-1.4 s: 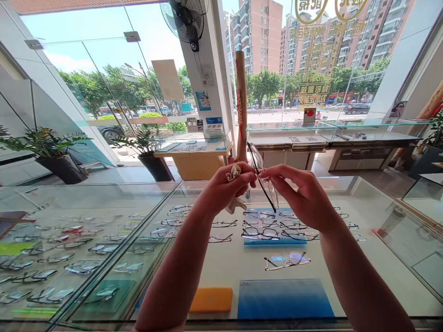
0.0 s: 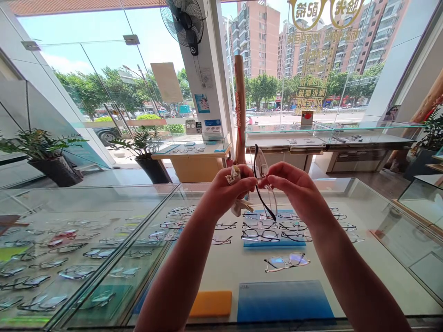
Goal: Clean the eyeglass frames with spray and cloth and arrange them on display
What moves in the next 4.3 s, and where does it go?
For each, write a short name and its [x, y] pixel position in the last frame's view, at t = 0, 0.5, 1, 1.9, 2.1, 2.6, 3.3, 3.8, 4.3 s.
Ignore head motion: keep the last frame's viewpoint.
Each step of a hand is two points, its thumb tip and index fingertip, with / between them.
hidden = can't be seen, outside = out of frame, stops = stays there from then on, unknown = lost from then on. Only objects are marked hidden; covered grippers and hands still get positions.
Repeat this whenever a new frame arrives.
beige cleaning cloth: [238, 194] [236, 192] [225, 196] [248, 197] [250, 196] [250, 194] [241, 194] [233, 177] [245, 191]
metal eyeglasses with black tips and tag: [264, 182] [266, 182] [273, 182] [276, 166] [276, 166] [277, 164] [289, 153] [295, 154] [295, 154]
left hand: [259, 181]/[251, 186] [255, 179]/[248, 180] [234, 174]/[227, 178] [266, 176]/[263, 188] [269, 178]/[263, 187] [266, 174]/[259, 182] [251, 165]/[246, 172] [239, 174]/[240, 183] [255, 194]/[252, 192]
right hand: [268, 178]/[267, 177] [271, 176]/[272, 183] [281, 179]/[287, 186] [281, 167]/[281, 173] [281, 166]/[280, 173] [281, 165]/[280, 170] [292, 160]/[290, 159] [300, 157]/[298, 157] [301, 156]/[299, 155]

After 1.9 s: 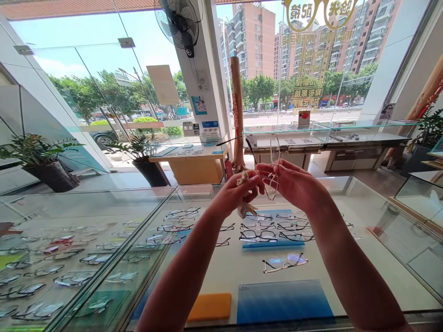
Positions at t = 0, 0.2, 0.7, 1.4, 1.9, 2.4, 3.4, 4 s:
beige cleaning cloth: [244, 198] [246, 198] [247, 195] [237, 195] [231, 178] [243, 191] [239, 184] [245, 206]
metal eyeglasses with black tips and tag: [271, 167] [272, 167] [272, 165] [283, 154] [289, 155] [289, 155] [286, 154] [282, 158]
small white spray bottle: hidden hidden hidden hidden [245, 193] [246, 192] [223, 163] [229, 165]
left hand: [261, 176]/[259, 189] [265, 179]/[259, 187] [262, 175]/[255, 182] [247, 166]/[242, 174] [237, 175]/[238, 184] [253, 195]/[250, 193] [222, 151]/[231, 151] [231, 162]/[230, 179]
right hand: [276, 167]/[276, 173] [275, 166]/[275, 174] [276, 165]/[276, 171] [286, 160]/[284, 160] [294, 157]/[292, 157] [295, 156]/[293, 155] [290, 155]/[288, 157] [284, 157]/[282, 160]

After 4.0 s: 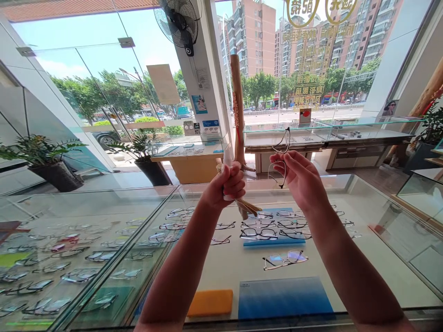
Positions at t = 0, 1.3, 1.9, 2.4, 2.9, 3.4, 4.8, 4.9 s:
beige cleaning cloth: [244, 205] [239, 197] [247, 205] [241, 192] [241, 182] [246, 194] [249, 192] [249, 191]
metal eyeglasses with black tips and tag: [282, 157] [260, 177] [265, 167] [273, 163] [273, 163] [272, 162] [252, 177] [253, 176]
small white spray bottle: [228, 164] [241, 182] [254, 189] [237, 174] [245, 184] [248, 197] hidden hidden
left hand: [230, 161]/[230, 178] [243, 166]/[244, 193] [260, 177]/[253, 201] [241, 167]/[240, 169] [250, 184]/[244, 186] [249, 200]/[248, 198] unknown
right hand: [283, 155]/[281, 159] [257, 177]/[258, 183] [266, 164]/[266, 169] [276, 159]/[275, 161] [276, 158]/[275, 161] [275, 159]/[274, 161] [258, 176]/[258, 182] [259, 173]/[258, 178]

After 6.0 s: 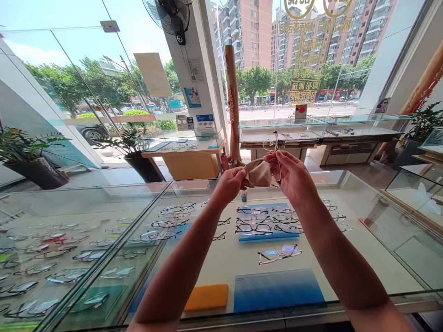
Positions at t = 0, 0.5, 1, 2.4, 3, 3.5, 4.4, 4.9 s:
beige cleaning cloth: [259, 173] [245, 172] [244, 190] [261, 192] [259, 189] [252, 190] [257, 185] [261, 183]
metal eyeglasses with black tips and tag: [273, 155] [268, 160] [259, 163] [261, 162] [263, 160] [259, 161] [258, 160] [262, 159]
left hand: [250, 170]/[249, 179] [233, 157]/[232, 162] [247, 173]/[239, 179] [259, 171]/[253, 173] [262, 175]/[260, 178] [260, 181]/[259, 176] [259, 168]/[263, 172] [270, 181]/[268, 175]
right hand: [276, 151]/[275, 155] [272, 155]/[270, 159] [259, 162]/[259, 167] [261, 160]/[261, 165] [265, 158]/[264, 162] [263, 160]/[263, 165] [261, 163]/[261, 169] [264, 161]/[263, 165]

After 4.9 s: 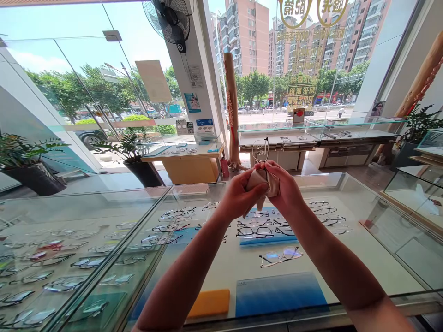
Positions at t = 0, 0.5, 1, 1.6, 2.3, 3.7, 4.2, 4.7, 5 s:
beige cleaning cloth: [262, 185] [257, 186] [244, 179] [246, 181] [248, 182] [242, 186] [245, 171] stops
metal eyeglasses with black tips and tag: [262, 162] [263, 163] [252, 171] [252, 172] [253, 173] [246, 185] [264, 163] [261, 167] [263, 167]
left hand: [270, 184]/[268, 178] [251, 165]/[258, 172] [236, 159]/[246, 169] [257, 177]/[253, 172] [254, 178]/[252, 170] [237, 161]/[241, 177] [227, 153]/[239, 157] [231, 154]/[243, 157] [229, 154]/[243, 159]
right hand: [265, 164]/[263, 168] [266, 162]/[266, 165] [259, 174]/[262, 179] [257, 179]/[258, 185] [258, 178]/[261, 182] [247, 186]/[254, 192] [269, 162]/[272, 164] [258, 174]/[259, 177] [258, 180]/[253, 185]

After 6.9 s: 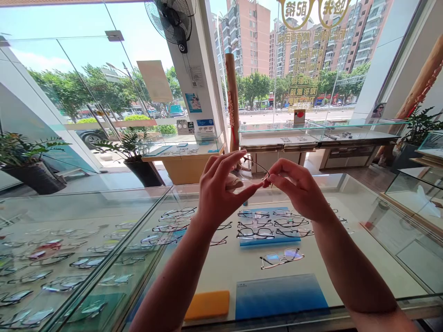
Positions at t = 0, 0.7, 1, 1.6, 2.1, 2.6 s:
beige cleaning cloth: [234, 182] [203, 176] [211, 177] [212, 177] [210, 177] [206, 175]
metal eyeglasses with black tips and tag: [262, 172] [241, 157] [247, 158] stops
left hand: [261, 183]/[248, 153] [235, 165]/[199, 147] [239, 165]/[208, 149] [240, 165]/[216, 145] stops
right hand: [271, 175]/[269, 180] [290, 166]/[294, 167] [269, 173]/[284, 153] [273, 168]/[284, 150] stops

